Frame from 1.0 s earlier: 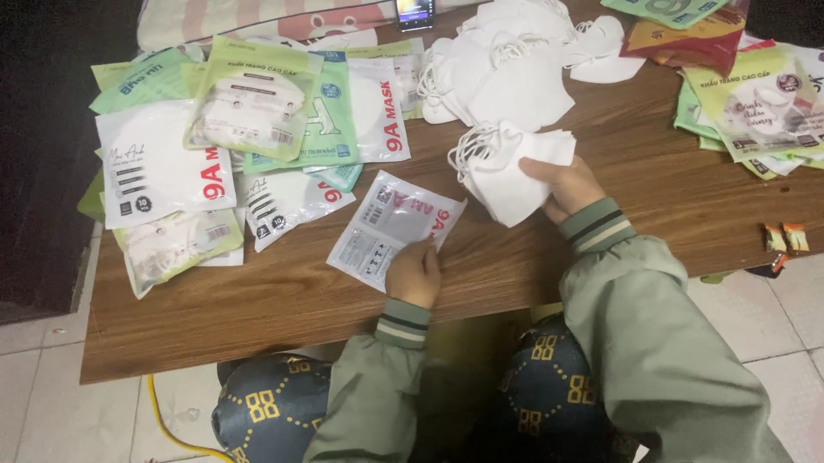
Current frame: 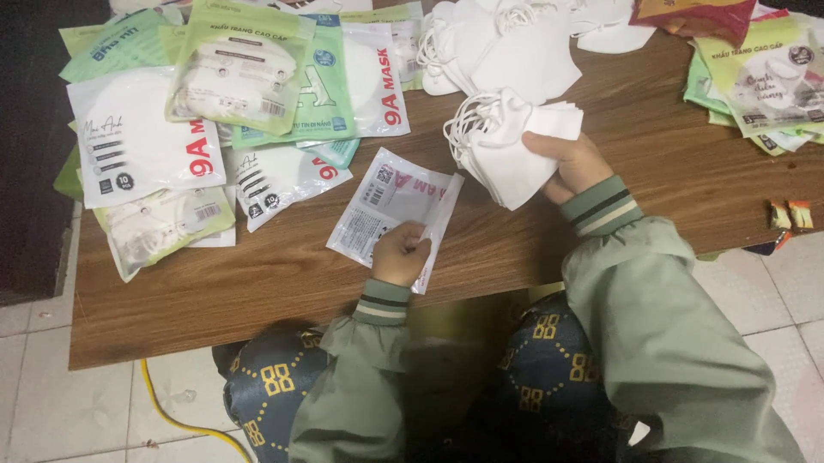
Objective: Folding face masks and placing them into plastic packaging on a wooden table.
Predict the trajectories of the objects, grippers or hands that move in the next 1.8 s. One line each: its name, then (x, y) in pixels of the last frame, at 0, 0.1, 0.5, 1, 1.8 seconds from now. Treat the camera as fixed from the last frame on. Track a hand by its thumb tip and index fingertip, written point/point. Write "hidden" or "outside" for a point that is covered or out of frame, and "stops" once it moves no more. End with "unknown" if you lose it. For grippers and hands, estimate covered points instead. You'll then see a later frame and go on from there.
left hand: (426, 239)/(425, 230) (426, 240)/(426, 230) (423, 241)/(426, 230) (448, 244)/(431, 233) (446, 231)/(439, 232)
right hand: (513, 134)/(516, 107) (517, 134)/(521, 106) (519, 131)/(522, 104) (531, 127)/(537, 100) (523, 132)/(528, 106)

